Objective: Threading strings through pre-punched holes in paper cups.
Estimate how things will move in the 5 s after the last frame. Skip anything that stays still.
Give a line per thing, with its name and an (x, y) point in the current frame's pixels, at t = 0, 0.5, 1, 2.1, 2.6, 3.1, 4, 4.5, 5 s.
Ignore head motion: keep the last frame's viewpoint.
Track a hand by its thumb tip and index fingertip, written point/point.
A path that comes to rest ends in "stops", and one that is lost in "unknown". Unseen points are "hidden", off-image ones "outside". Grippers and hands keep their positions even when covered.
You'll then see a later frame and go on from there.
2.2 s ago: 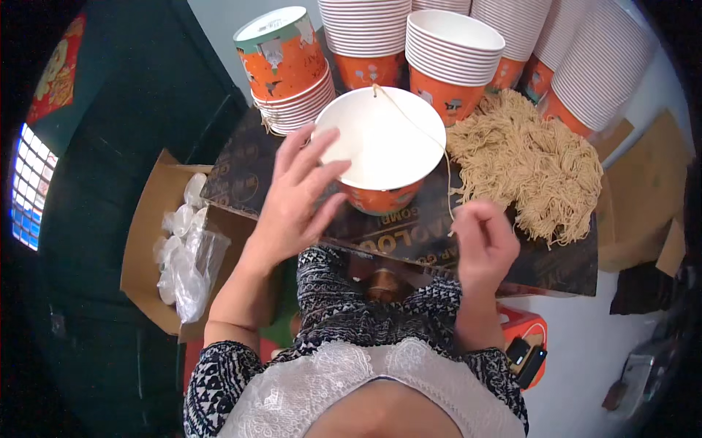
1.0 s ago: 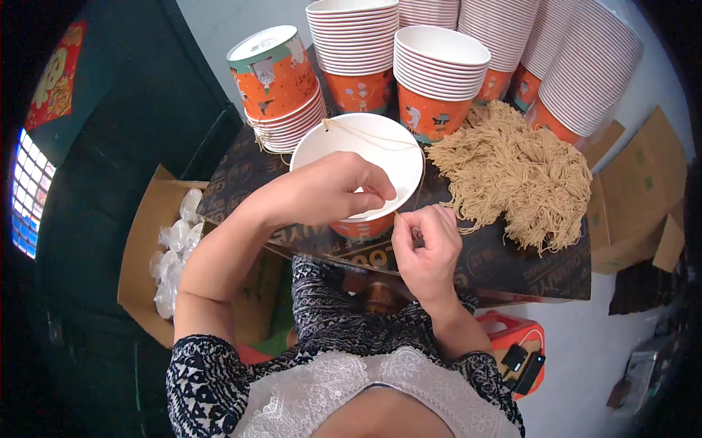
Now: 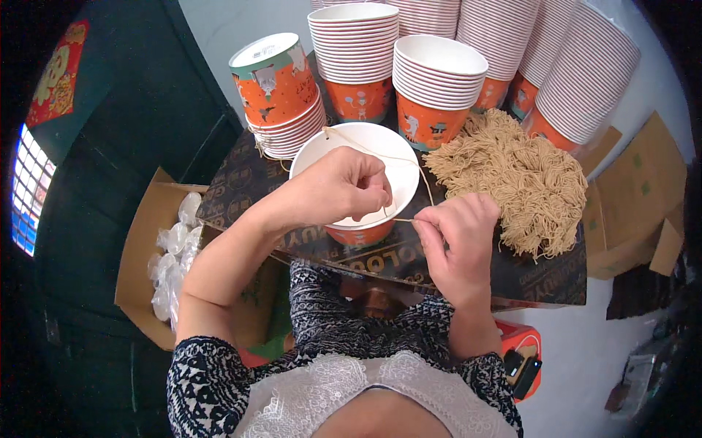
orange paper cup with white inside: (355, 182) (357, 183) (363, 189) (365, 192) (364, 191) (365, 192) (364, 179) stops
tan string: (418, 170) (416, 168) (398, 189) (403, 197) (405, 196) (402, 204) (380, 180) (383, 191) (379, 193)
left hand: (379, 203)/(371, 208) (392, 202)/(383, 206) (398, 221)/(397, 221) (396, 217)/(393, 207) (401, 217)/(400, 208) (397, 218)/(397, 211) (376, 214)/(383, 199) (375, 219)/(378, 207) (375, 219)/(375, 210)
right hand: (416, 224)/(423, 221) (411, 212)/(413, 208) (401, 178)/(399, 171) (407, 217)/(409, 204) (405, 218)/(413, 214) (403, 228)/(404, 222) (400, 211)/(398, 201) (396, 216)/(389, 209) (392, 220)/(394, 215)

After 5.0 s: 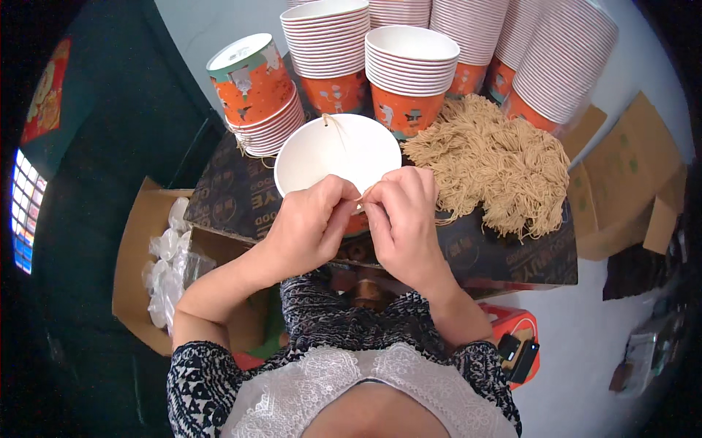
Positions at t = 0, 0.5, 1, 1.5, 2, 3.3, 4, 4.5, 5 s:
orange paper cup with white inside: (338, 170) (337, 173) (343, 172) (347, 178) stops
tan string: (353, 181) (350, 176) (358, 173) (358, 177) (355, 177) (353, 162) (351, 157) stops
left hand: (350, 207)/(349, 198) (344, 192)/(342, 189) (352, 196)/(349, 191) (353, 217)/(353, 208) (362, 220)/(364, 216) (362, 213)/(370, 190) (364, 215)/(376, 188) (364, 213)/(388, 176) (362, 216)/(381, 185)
right hand: (368, 207)/(369, 201) (373, 221)/(374, 213) (373, 216)/(374, 213) (381, 213)/(384, 208) (380, 212)/(385, 213) (377, 215)/(383, 214) (373, 217)/(381, 214) (379, 217)/(385, 212) (379, 217)/(383, 213)

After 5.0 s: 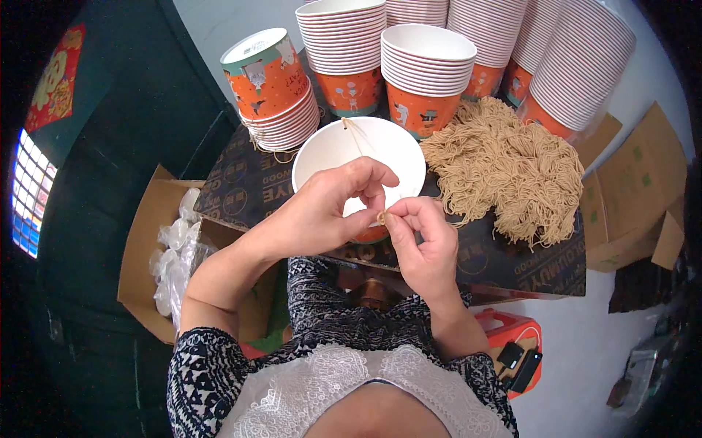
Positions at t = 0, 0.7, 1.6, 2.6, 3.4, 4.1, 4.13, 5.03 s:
orange paper cup with white inside: (359, 176) (358, 175) (358, 174) (356, 174) (356, 172) (361, 173) (362, 173) (272, 192)
tan string: (362, 155) (368, 174) (368, 174) (366, 174) (368, 173) (402, 196) (403, 196) (316, 139)
left hand: (372, 216)/(392, 185) (367, 221)/(367, 213) (369, 218)/(370, 212) (370, 214)/(372, 212) (373, 219)/(372, 208) (365, 212)/(364, 212) (365, 212)/(364, 212) (214, 162)/(210, 161)
right hand: (389, 218)/(394, 213) (385, 221)/(389, 215) (389, 218)/(388, 214) (388, 215)/(391, 210) (387, 217)/(387, 213) (406, 242)/(407, 239) (405, 243)/(406, 239) (467, 230)/(459, 235)

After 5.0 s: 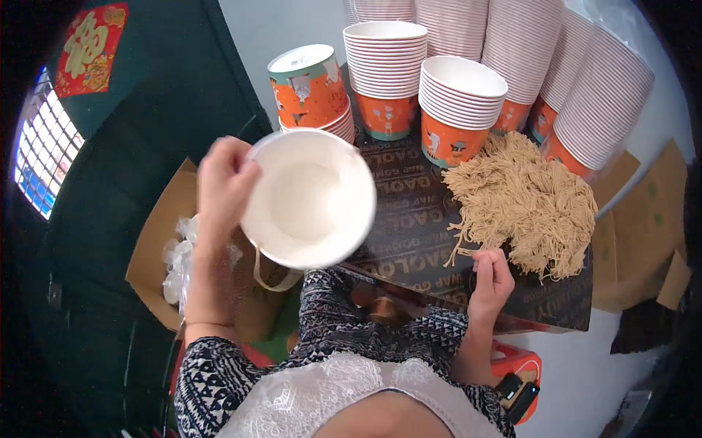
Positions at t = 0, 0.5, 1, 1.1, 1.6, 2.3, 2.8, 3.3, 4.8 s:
orange paper cup with white inside: (308, 199) (237, 56) (293, 72) (299, 80) (311, 84) stops
orange paper cup with white inside: (385, 32) (385, 32) (385, 32) (385, 32) (395, 31) (386, 22) (390, 32) (384, 37) (363, 182)
left hand: (255, 163)/(251, 161) (288, 40)/(281, 32) (348, 87)/(341, 75) (350, 109)/(345, 95) (379, 39)/(381, 31) (362, 22)/(363, 21) (364, 32)/(365, 32) outside (317, 213)/(326, 197)
right hand: (481, 256)/(474, 260) (478, 262)/(471, 266) (477, 264)/(470, 267) (475, 265)/(468, 266) (469, 264)/(464, 265) (468, 266)/(461, 267) (470, 264)/(464, 266) (476, 258)/(476, 256) (450, 266)/(453, 261)

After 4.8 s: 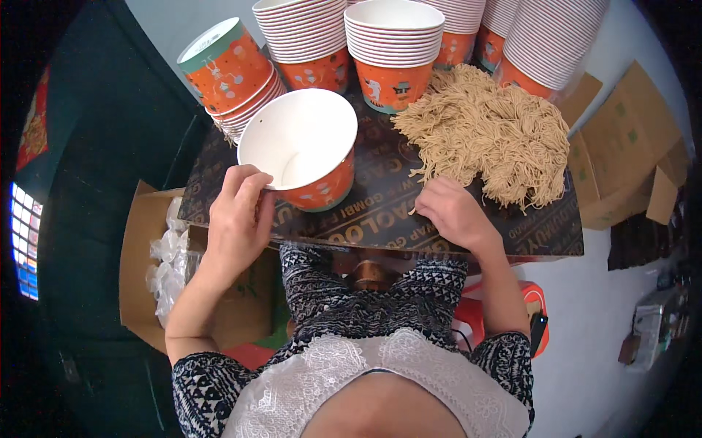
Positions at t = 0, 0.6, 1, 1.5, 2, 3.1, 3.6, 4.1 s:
tan string: (419, 201) (397, 216) (409, 196) (358, 220) (363, 174) (349, 163) (351, 179) (342, 168)
left hand: (264, 196)/(267, 177) (266, 214)/(264, 194) (327, 226)/(333, 210) (345, 216)/(338, 221) (282, 196)/(284, 207) (330, 157)/(339, 143) (327, 145)/(321, 148) (334, 145)/(334, 152)
right hand: (423, 215)/(424, 210) (339, 286)/(338, 280) (365, 206)/(360, 174) (361, 221)/(360, 216) (368, 181)/(371, 189) (351, 171)/(357, 173) (366, 195)/(368, 190) (355, 172)/(353, 164)

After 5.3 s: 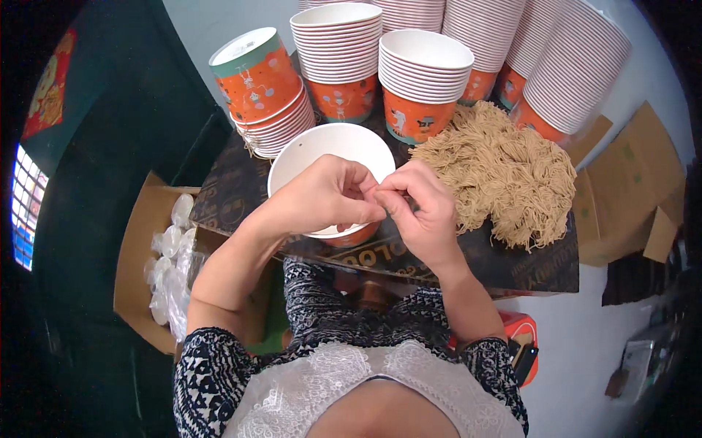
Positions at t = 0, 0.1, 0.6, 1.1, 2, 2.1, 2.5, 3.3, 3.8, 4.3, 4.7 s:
orange paper cup with white inside: (333, 184) (334, 184) (319, 176) (326, 176) (337, 177) (338, 176) (339, 176) (330, 178) (338, 173) stops
tan string: (374, 195) (373, 195) (363, 198) (379, 159) (391, 157) (390, 157) (387, 174) (372, 170) (381, 175) (381, 177) (387, 172)
left hand: (376, 212)/(374, 211) (376, 211)/(372, 212) (358, 189)/(357, 192) (367, 190)/(368, 182) (381, 189)/(377, 186) (381, 189)/(377, 186) (375, 196)/(378, 185) (370, 196)/(373, 182) (363, 193)/(371, 178) (358, 188)/(366, 177) (364, 187)/(371, 178)
right hand: (381, 194)/(382, 188) (381, 195)/(383, 189) (368, 219)/(366, 210) (405, 177)/(397, 166) (388, 195)/(393, 190) (387, 196)/(391, 190) (383, 204)/(384, 197) (388, 190)/(387, 182) (390, 186)/(381, 177) (382, 190)/(385, 186) (393, 187)/(396, 180)

